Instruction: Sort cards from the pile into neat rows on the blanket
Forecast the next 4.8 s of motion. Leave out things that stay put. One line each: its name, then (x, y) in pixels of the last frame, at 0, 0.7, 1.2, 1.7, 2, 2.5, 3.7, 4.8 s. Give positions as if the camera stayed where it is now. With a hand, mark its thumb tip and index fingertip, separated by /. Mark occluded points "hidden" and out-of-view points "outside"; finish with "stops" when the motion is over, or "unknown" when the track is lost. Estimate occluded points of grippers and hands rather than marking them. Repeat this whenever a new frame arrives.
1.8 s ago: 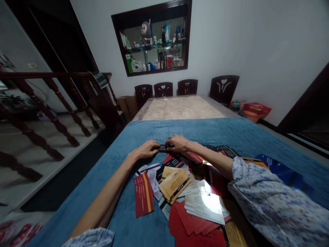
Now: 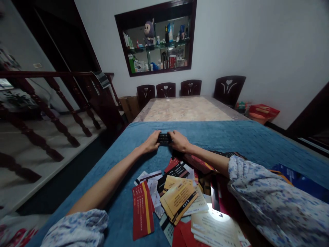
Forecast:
black card with white text: (164, 139) (166, 133) (167, 131) (167, 131) (168, 130) (166, 131) stops
pale lavender card: (151, 176) (151, 176) (151, 176) (151, 176) (151, 176) (151, 176) (152, 174) (154, 166)
left hand: (158, 144)/(163, 134) (161, 137)/(165, 131) (162, 135)/(165, 129) (161, 134)/(163, 130) (161, 135)/(164, 131) (158, 136)/(161, 131) (151, 170)/(151, 172) (150, 173)/(154, 159)
right hand: (171, 144)/(168, 136) (173, 137)/(170, 132) (172, 135)/(170, 130) (171, 134)/(171, 131) (171, 133)/(171, 130) (174, 136)/(171, 131) (155, 175)/(156, 173) (160, 158)/(159, 158)

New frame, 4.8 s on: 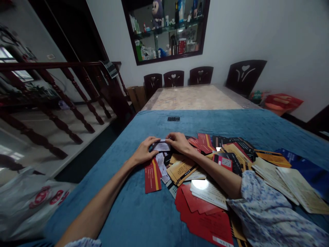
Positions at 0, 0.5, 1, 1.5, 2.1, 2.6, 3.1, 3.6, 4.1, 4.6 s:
pale lavender card: (161, 145) (161, 141) (162, 140) (161, 138) (156, 141) (158, 142) (160, 137) (170, 129) (172, 124) (172, 126)
left hand: (158, 151)/(162, 141) (154, 143)/(158, 144) (155, 142)/(158, 142) (153, 142)/(156, 139) (153, 143)/(156, 139) (155, 146)/(158, 138) (159, 144)/(160, 134) (167, 135)/(168, 127) (168, 130)/(169, 125) (167, 130)/(169, 127)
right hand: (166, 140)/(165, 140) (170, 139)/(165, 143) (167, 142)/(167, 143) (165, 135)/(163, 134) (160, 138)/(159, 139) (166, 144)/(162, 136) (167, 142)/(166, 135) (174, 135)/(176, 129) (174, 130)/(177, 126) (175, 130)/(177, 125)

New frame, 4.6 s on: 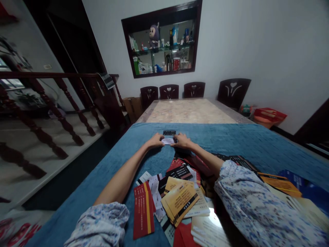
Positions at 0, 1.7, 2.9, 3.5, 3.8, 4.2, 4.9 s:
red card with yellow stripe: (143, 209) (143, 209) (147, 202) (155, 180) (155, 176) (158, 176) (155, 176)
right hand: (171, 146)/(173, 140) (172, 143)/(174, 139) (162, 159)/(159, 153) (158, 176)/(157, 173) (162, 173)/(159, 173) (165, 172)/(161, 171) (165, 169)/(159, 163)

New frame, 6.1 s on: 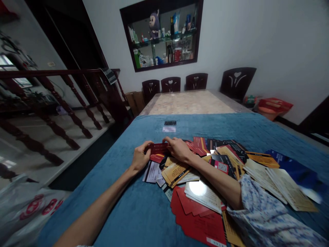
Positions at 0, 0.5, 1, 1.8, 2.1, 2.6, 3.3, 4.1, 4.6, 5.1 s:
red card with white text: (159, 148) (160, 144) (164, 136) (166, 136) (167, 137) (167, 137) (168, 137) (170, 136) stops
left hand: (150, 149)/(154, 145) (151, 147)/(155, 139) (158, 142)/(161, 131) (160, 141)/(163, 140) (160, 141)/(163, 139) unknown
right hand: (168, 146)/(163, 142) (168, 146)/(164, 139) (171, 140)/(170, 133) (171, 141)/(172, 137) (171, 142)/(173, 139) (172, 142)/(174, 140) (173, 141)/(174, 139) (179, 139)/(176, 136) (193, 145)/(189, 143) (229, 150)/(221, 147)

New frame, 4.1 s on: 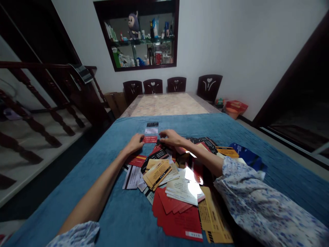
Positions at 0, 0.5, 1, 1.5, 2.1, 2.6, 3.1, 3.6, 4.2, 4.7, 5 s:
blue card with white text: hidden hidden hidden (236, 146) (237, 150) (238, 149) (235, 147) (219, 135) (203, 138) (196, 140) (196, 139)
left hand: (143, 143)/(145, 141) (152, 144)/(155, 138) (190, 158)/(195, 150) (230, 186)/(235, 173) (227, 167)/(223, 161) (230, 152)/(233, 149) (217, 145)/(233, 140) (218, 149)/(216, 139) (189, 135)/(193, 137) (186, 138)/(193, 137) (184, 137)/(192, 135)
right hand: (161, 141)/(158, 138) (173, 146)/(170, 144) (203, 147)/(197, 146) (233, 149)/(230, 143) (237, 152)/(235, 146) (242, 144)/(235, 139) (239, 138)/(235, 134) (225, 130)/(218, 127) (211, 129)/(206, 133) (206, 141)/(198, 136) (206, 144)/(197, 135)

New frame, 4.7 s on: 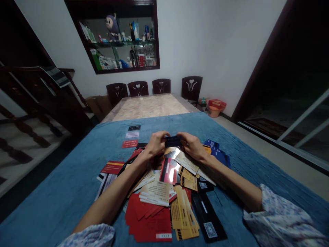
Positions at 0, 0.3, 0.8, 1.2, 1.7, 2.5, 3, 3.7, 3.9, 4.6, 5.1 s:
blue card with white text: (173, 141) (172, 140) (173, 136) (165, 131) (157, 124) (150, 124) stops
left hand: (163, 141)/(170, 138) (162, 140)/(170, 137) (164, 142)/(170, 133) (157, 137)/(162, 127) (151, 131)/(153, 123) (146, 129)/(148, 124) (146, 130)/(147, 127) (145, 130)/(147, 128) unknown
right hand: (182, 141)/(175, 137) (182, 144)/(174, 136) (179, 142)/(174, 131) (172, 136)/(168, 127) (163, 129)/(160, 123) (156, 127)/(155, 124) (155, 128)/(154, 125) (155, 128)/(155, 127) (155, 128)/(154, 126) (159, 131)/(154, 131) (164, 141)/(156, 143)

